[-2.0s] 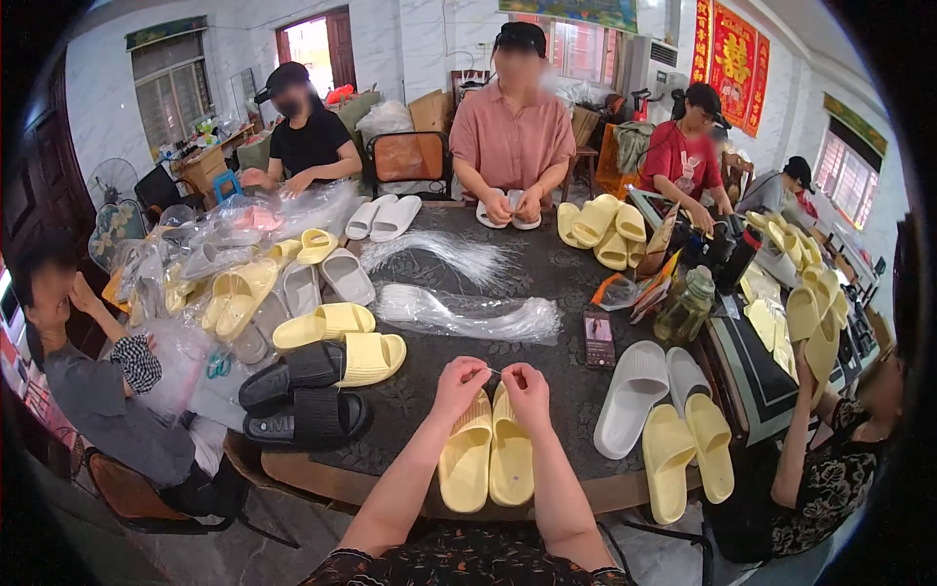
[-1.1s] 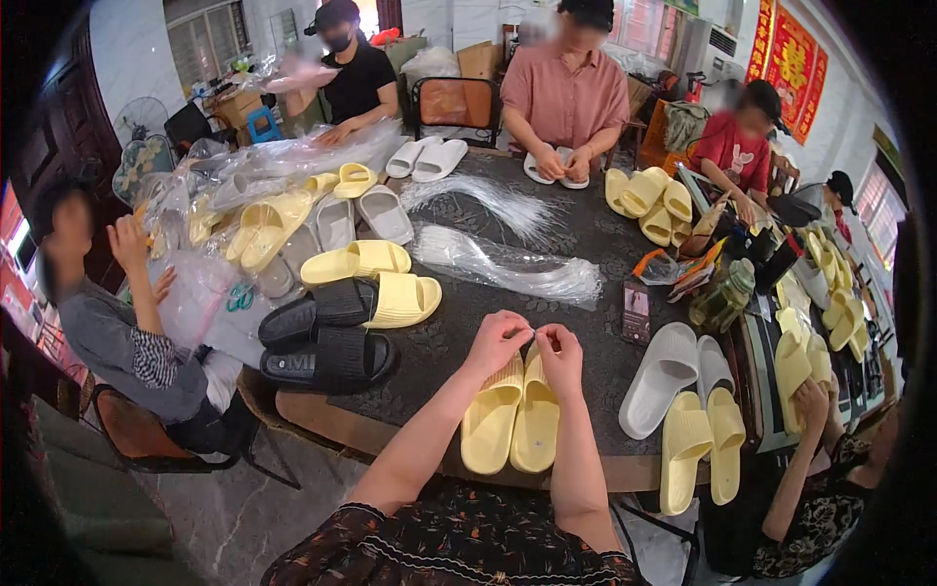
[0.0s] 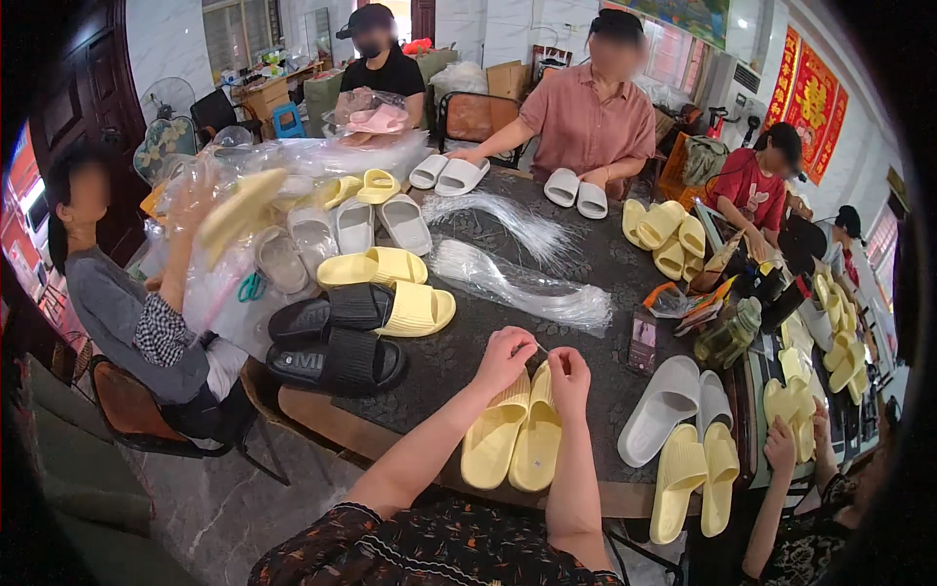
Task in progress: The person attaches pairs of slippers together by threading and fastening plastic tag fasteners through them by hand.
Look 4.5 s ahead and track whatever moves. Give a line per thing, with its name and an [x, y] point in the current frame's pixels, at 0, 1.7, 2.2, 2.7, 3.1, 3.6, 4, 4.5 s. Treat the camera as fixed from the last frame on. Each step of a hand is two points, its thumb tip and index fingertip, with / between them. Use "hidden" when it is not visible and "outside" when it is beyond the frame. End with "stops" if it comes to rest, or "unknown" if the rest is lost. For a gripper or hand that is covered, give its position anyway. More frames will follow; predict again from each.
pair of yellow slippers: [512, 429] [520, 426] [518, 419] [637, 429] [713, 429] [705, 432] stops
pair of black slippers: [335, 340] [335, 340] [341, 336] [350, 348] [445, 408] [523, 409] [510, 423] [514, 425]
left hand: [536, 351]/[534, 347] [488, 328]/[480, 310] [320, 338]/[317, 308] [319, 348]/[311, 340] [414, 391]/[407, 384] [503, 387]/[488, 384] [521, 436]/[512, 403] [495, 384]/[495, 373]
right hand: [554, 356]/[555, 355] [545, 412]/[556, 411] [518, 408]/[539, 415] [651, 437]/[657, 440] [722, 416]/[729, 423] [544, 430]/[572, 391] [562, 437]/[565, 406] [570, 374]/[576, 367]

